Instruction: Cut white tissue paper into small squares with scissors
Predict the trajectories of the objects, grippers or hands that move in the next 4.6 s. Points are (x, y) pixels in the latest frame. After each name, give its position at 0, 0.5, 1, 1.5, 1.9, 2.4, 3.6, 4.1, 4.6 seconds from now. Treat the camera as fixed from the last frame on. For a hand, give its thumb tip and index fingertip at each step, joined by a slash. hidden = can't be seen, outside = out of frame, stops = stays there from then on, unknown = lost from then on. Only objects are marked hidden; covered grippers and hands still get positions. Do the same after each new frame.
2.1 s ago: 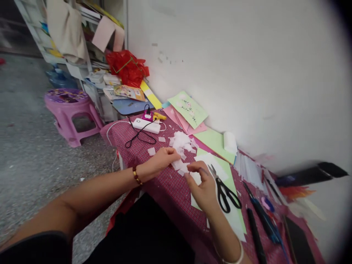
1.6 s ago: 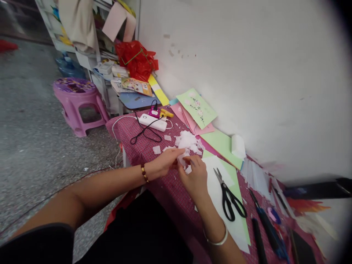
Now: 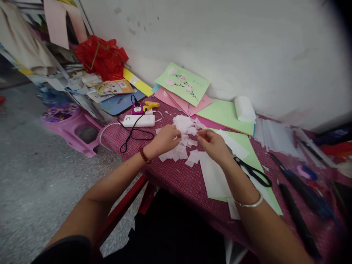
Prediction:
small white tissue square: hidden (183, 152) (189, 150) (197, 128) hidden hidden hidden hidden hidden
small white tissue square: (190, 161) (190, 161) (190, 161) (190, 161) (197, 159) (197, 152) (196, 158) (193, 156) (194, 159)
left hand: (179, 138)/(179, 140) (180, 147)/(178, 150) (191, 150)/(186, 154) (179, 125)/(174, 128) (198, 164)/(199, 156) (198, 148)/(194, 153) (191, 160)/(199, 153) (195, 153)/(193, 157) (197, 152)/(194, 159)
right hand: (198, 138)/(195, 135) (195, 148)/(191, 147) (189, 152)/(186, 151) (201, 128)/(200, 129) (208, 147)/(204, 147) (206, 154)/(202, 152) (199, 153)/(202, 160) (197, 156)/(196, 157) (196, 158)/(197, 158)

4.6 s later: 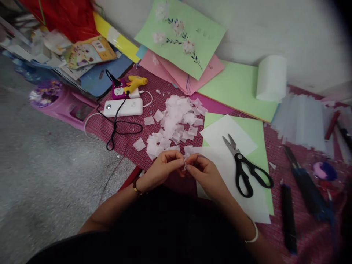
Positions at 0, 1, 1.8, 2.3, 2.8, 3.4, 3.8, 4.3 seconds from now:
small white tissue square: (185, 163) (189, 162) (191, 164) (190, 169) (188, 160) (189, 161) (188, 164) (191, 181)
left hand: (186, 161)/(183, 166) (185, 158)/(186, 160) (192, 167)/(189, 169) (191, 168)/(186, 172) (190, 163)/(189, 171) (193, 164)/(188, 171) (190, 163)/(187, 173) (209, 202)/(198, 192)
right hand: (185, 166)/(186, 166) (191, 163)/(193, 165) (194, 165)/(194, 168) (196, 169)/(194, 170) (197, 165)/(194, 166) (195, 165)/(192, 166) (192, 168)/(190, 170) (201, 204)/(198, 198)

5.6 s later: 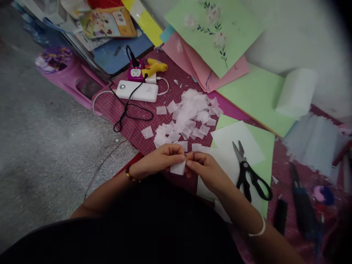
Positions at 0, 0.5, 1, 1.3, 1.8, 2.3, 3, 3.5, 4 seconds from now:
small white tissue square: (178, 166) (188, 155) (217, 132) hidden hidden hidden hidden hidden hidden
small white tissue square: hidden hidden (198, 148) (201, 147) (201, 156) (201, 158) (203, 133) stops
small white tissue square: hidden hidden (193, 155) (193, 155) (193, 155) (193, 155) (193, 155) (196, 156) (198, 161)
left hand: (188, 158)/(181, 162) (191, 158)/(184, 149) (191, 121)/(191, 121) (197, 142)/(202, 142) (198, 149)/(202, 152) (196, 151)/(201, 153) (182, 128)/(187, 119) (194, 154)/(194, 154) (189, 160)/(194, 163)
right hand: (184, 163)/(185, 167) (190, 155)/(193, 159) (221, 133)/(221, 134) (215, 144)/(210, 139) (204, 158)/(204, 153) (204, 156)/(204, 159) (209, 138)/(210, 140) (210, 156)/(206, 155) (203, 163)/(200, 162)

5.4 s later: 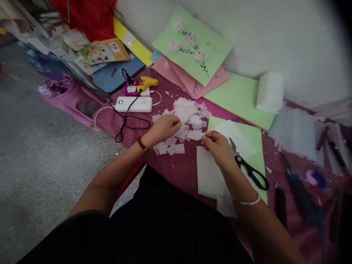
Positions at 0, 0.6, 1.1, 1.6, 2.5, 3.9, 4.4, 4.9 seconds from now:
small white tissue square: (179, 149) (183, 149) (191, 153) (192, 141) hidden hidden hidden hidden
small white tissue square: (171, 150) (171, 150) (171, 150) (171, 150) (181, 152) (190, 159) (192, 159) (199, 137)
left hand: (178, 126)/(179, 128) (180, 148)/(180, 151) (185, 155)/(187, 157) (187, 134)/(185, 137) (176, 150)/(181, 152) (187, 160)/(186, 163) (189, 158)/(187, 162) (184, 130)/(183, 131)
right hand: (202, 139)/(203, 140) (193, 155)/(190, 155) (191, 156)/(193, 158) (197, 148)/(198, 150) (189, 160)/(188, 162) (190, 160)/(190, 162) (191, 160)/(191, 162) (202, 142)/(201, 145)

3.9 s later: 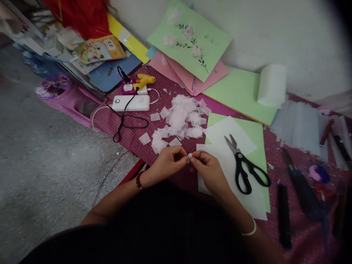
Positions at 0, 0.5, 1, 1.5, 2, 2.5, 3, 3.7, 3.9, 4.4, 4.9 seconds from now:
small white tissue square: (189, 157) (190, 157) (198, 135) (196, 133) (196, 133) (196, 133) hidden hidden hidden hidden hidden
small white tissue square: (175, 143) (175, 143) (175, 143) (177, 145) (190, 153) (192, 154) (203, 142) hidden hidden hidden hidden
small white tissue square: hidden hidden hidden hidden hidden hidden hidden hidden hidden (172, 137) (181, 128)
left hand: (186, 158)/(185, 162) (188, 156)/(186, 161) (183, 127)/(182, 129) (174, 143)/(173, 146) (183, 156)/(183, 159) (189, 159)/(189, 157) (177, 117)/(177, 118) (167, 110)/(170, 105) (164, 126)/(165, 126) (168, 136)/(168, 137) (179, 131)/(176, 141)
right hand: (189, 158)/(189, 160) (190, 158)/(190, 160) (201, 139)/(200, 142) (195, 152)/(191, 151) (188, 157)/(191, 160) (189, 158)/(191, 162) (203, 149)/(203, 149) (200, 151)/(197, 150) (194, 154)/(191, 154) (179, 137)/(178, 134) (181, 131)/(182, 135)

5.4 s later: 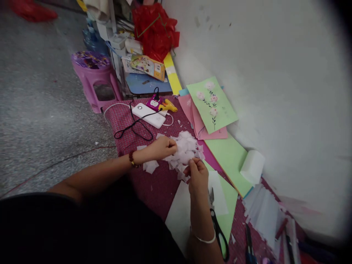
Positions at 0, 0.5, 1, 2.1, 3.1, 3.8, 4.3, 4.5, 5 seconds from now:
small white tissue square: hidden hidden (174, 158) (177, 162) (178, 163) (179, 164) (180, 159) (185, 160) hidden
left hand: (175, 149)/(171, 153) (157, 149)/(159, 152) (169, 155)/(170, 158) (180, 159)/(175, 163) (174, 166)/(175, 167) (178, 165)/(176, 168) (178, 159)/(175, 159) (175, 145)/(176, 146) (154, 157)/(160, 156)
right hand: (190, 159)/(189, 163) (189, 163)/(185, 158) (177, 165)/(174, 165) (180, 169)/(176, 167) (179, 166)/(176, 169) (180, 165)/(179, 167) (183, 163)/(185, 164) (189, 161)/(191, 160) (181, 165)/(178, 162)

